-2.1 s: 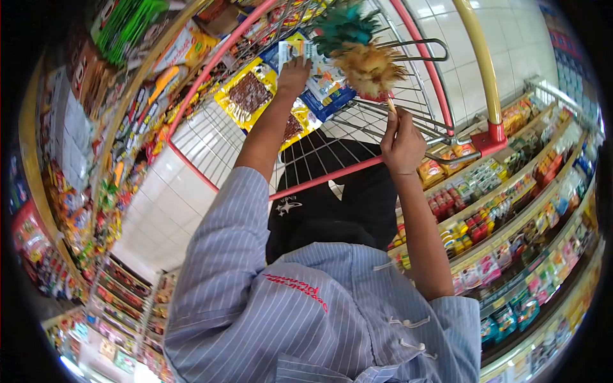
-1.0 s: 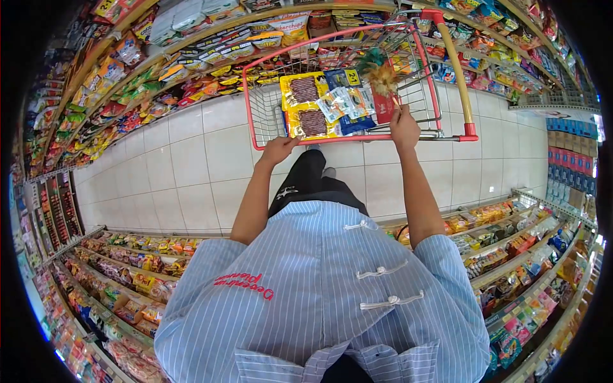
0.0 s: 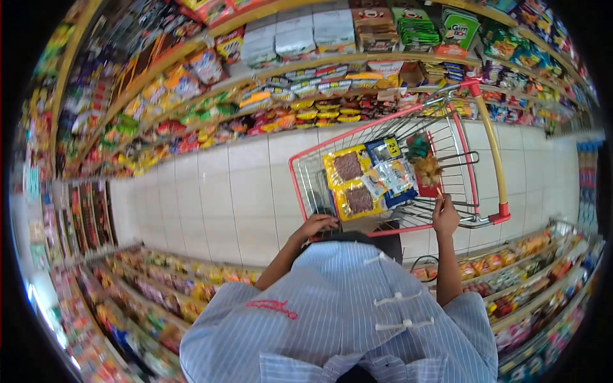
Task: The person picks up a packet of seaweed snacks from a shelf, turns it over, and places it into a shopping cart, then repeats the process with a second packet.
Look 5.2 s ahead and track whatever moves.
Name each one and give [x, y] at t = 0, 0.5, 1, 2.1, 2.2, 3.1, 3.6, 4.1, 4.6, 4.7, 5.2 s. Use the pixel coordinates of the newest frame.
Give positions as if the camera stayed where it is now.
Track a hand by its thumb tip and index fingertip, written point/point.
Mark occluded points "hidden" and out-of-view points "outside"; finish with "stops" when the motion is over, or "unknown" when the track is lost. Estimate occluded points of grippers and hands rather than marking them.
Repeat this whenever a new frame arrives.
green and tan feather duster: [425, 167] [408, 160] [408, 156] [417, 148] [418, 145] [418, 98] [338, 99] [324, 63] [290, 82] [288, 106] [310, 95]
red-rimmed shopping cart: [395, 170] [383, 172] [391, 158] [406, 152] [408, 149] [414, 141] stops
white seaweed snack packet: [376, 181] [376, 181] [376, 181] hidden hidden [358, 119] [345, 116] [346, 125] [327, 131] [321, 137] [327, 123]
left hand: [331, 220]/[335, 221] [329, 168]/[329, 168] [349, 163]/[348, 151] [373, 161]/[371, 154] [374, 157]/[371, 152] [323, 83]/[342, 88] [269, 73]/[314, 84] [282, 96]/[301, 99] [273, 90]/[300, 90] [275, 86]/[303, 83] [279, 79]/[304, 77]
right hand: [439, 197]/[442, 197] [420, 192]/[426, 195] [424, 190]/[428, 194] [438, 180]/[441, 183] [438, 179]/[442, 181] [408, 143]/[402, 149] [343, 150]/[341, 162] [307, 115]/[311, 118] [293, 133]/[295, 134] [298, 144]/[302, 148] [320, 135]/[327, 143]

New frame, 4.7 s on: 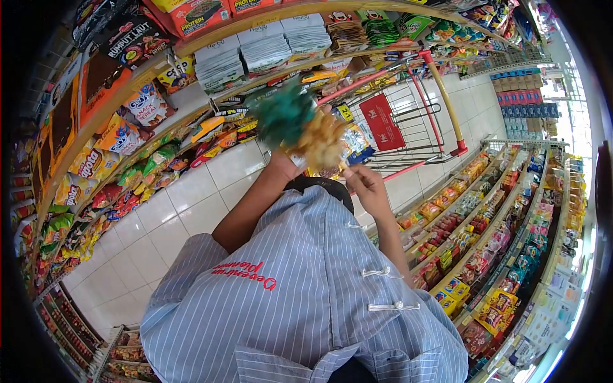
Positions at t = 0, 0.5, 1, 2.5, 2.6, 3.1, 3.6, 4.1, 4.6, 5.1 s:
green and tan feather duster: [311, 134] [322, 116] [359, 83] [408, 134] [407, 138] [403, 138] [397, 138] [393, 140] [389, 139] [396, 146]
white seaweed snack packet: [292, 149] [301, 130] [337, 131] [320, 29] [321, 23] [318, 22] [309, 23] [309, 25] [313, 24] [319, 27]
left hand: [286, 113]/[320, 105] [293, 104]/[323, 100] [334, 119]/[346, 115] [322, 28]/[315, 21] [317, 20]/[306, 9] [313, 20]/[303, 7] [306, 26]/[302, 18] [306, 34]/[302, 28] [323, 43]/[312, 30] [326, 40]/[319, 26]
right hand: [346, 172]/[343, 174] [352, 156]/[354, 160] [328, 153]/[349, 123] [374, 164]/[376, 167] [373, 167]/[375, 169] [370, 166]/[374, 173] [368, 165]/[370, 172] [364, 167]/[366, 173] [362, 167]/[364, 174] [373, 169]/[370, 176]

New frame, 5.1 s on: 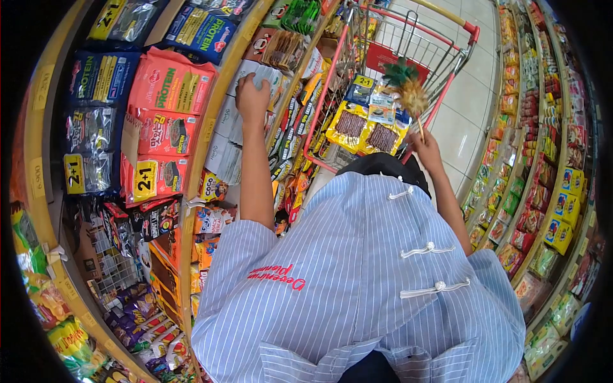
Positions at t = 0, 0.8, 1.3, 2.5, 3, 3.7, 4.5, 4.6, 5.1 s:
green and tan feather duster: [410, 93] [398, 58] [393, 67] [355, 96] [329, 104] [354, 101] [372, 183] [374, 131] [325, 93]
white seaweed snack packet: [381, 113] [381, 113] [390, 118] [320, 147] [320, 147] [384, 148] [381, 189] [375, 183] [346, 159]
left hand: [266, 79]/[251, 74] [374, 112]/[364, 104] [388, 113]/[374, 111] [322, 164]/[317, 142] [327, 166]/[321, 141] [373, 171]/[358, 158] [361, 186]/[369, 159] [355, 188]/[365, 163] [323, 162]/[340, 137]
right hand: [409, 132]/[412, 139] [417, 87]/[421, 89] [414, 88]/[417, 89] [386, 122]/[388, 124] [376, 130]/[379, 134] [396, 150]/[400, 148] [428, 166]/[425, 161] [425, 142]/[425, 140] [385, 143]/[388, 129]

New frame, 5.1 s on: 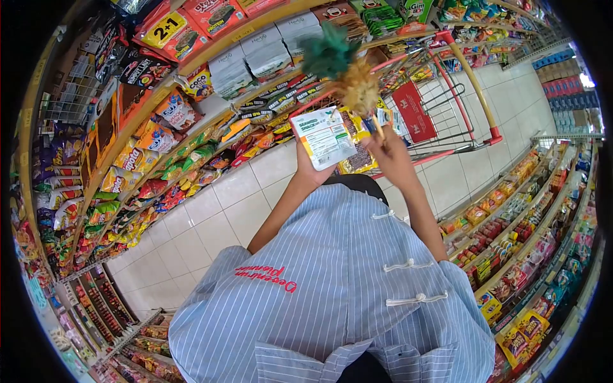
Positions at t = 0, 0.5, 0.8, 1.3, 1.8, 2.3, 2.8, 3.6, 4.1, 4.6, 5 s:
green and tan feather duster: [351, 79] [374, 60] [358, 64] [414, 100] [402, 134] [400, 133] [400, 133] [401, 132] [401, 131] [402, 131] [404, 114]
white seaweed snack packet: [324, 137] [335, 119] [325, 127] [293, 44] [297, 24] [300, 26] [304, 26] stops
left hand: [305, 125]/[333, 117] [339, 113]/[335, 93] [320, 120]/[326, 110] [289, 44]/[288, 40] [291, 25]/[285, 18] [293, 28]/[288, 22] [297, 33]/[293, 24] [308, 31]/[304, 27] [304, 36]/[308, 33] [301, 39]/[309, 33] [297, 44]/[309, 33]
right hand: [363, 148]/[373, 141] [339, 129]/[355, 120] [335, 123]/[343, 114] [383, 130]/[390, 140] [379, 164]/[384, 173] [379, 163]/[384, 172] [380, 162]/[384, 171] [381, 162]/[385, 170] [384, 162]/[383, 169] [383, 161]/[386, 167] [403, 141]/[404, 149]

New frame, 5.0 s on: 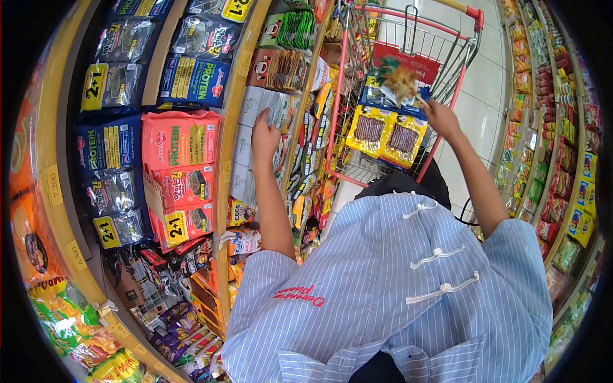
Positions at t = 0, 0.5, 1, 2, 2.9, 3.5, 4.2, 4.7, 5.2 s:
green and tan feather duster: [400, 82] [402, 62] [399, 68] [388, 54] [339, 57] [290, 116] [315, 102] [316, 126] [334, 83]
white seaweed snack packet: hidden [399, 86] [379, 97] [321, 135] [317, 141] [328, 145] [298, 168] [329, 168] [340, 167]
left hand: [268, 127]/[266, 108] [351, 126]/[355, 118] [398, 99]/[396, 105] [336, 150]/[330, 136] [333, 165]/[321, 143] [309, 157]/[320, 137] [296, 173]/[300, 149] [311, 161]/[328, 145] [334, 171]/[312, 154]
right hand: [422, 107]/[429, 109] [429, 86]/[435, 87] [430, 88]/[436, 89] [411, 94]/[407, 99] [363, 116]/[369, 126] [333, 163]/[341, 156] [357, 131]/[372, 138] [348, 181]/[348, 155] [364, 166]/[360, 149]

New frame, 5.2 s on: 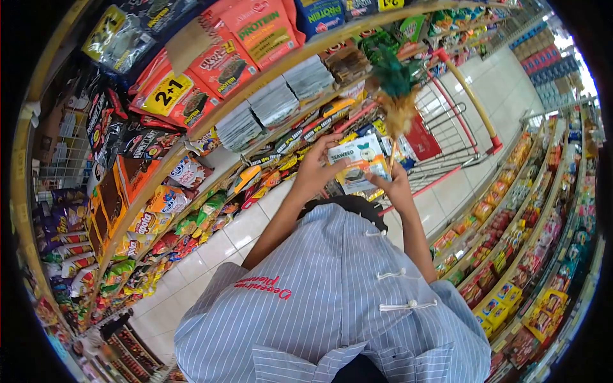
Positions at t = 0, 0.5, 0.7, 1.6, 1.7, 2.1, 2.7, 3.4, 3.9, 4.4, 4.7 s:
green and tan feather duster: [397, 105] [414, 118] [410, 141] [392, 146] [392, 145] [392, 145] [393, 146] [392, 145] [392, 145] [391, 146] [383, 148]
white seaweed snack packet: [358, 162] [349, 156] [316, 94] [304, 68] [302, 69] [307, 65] [312, 64] [310, 62] [312, 63] hidden hidden
left hand: [348, 162]/[339, 137] [334, 158]/[329, 153] [297, 98]/[295, 90] [298, 73]/[281, 68] [297, 76]/[282, 69] [302, 76]/[294, 69] [310, 77]/[306, 65] [306, 79]/[311, 72] [315, 82]/[314, 75] [318, 87]/[313, 74] [320, 85]/[315, 73]
right hand: [369, 176]/[372, 162] [383, 164]/[395, 168] [397, 177]/[402, 181] [396, 181]/[400, 185] stops

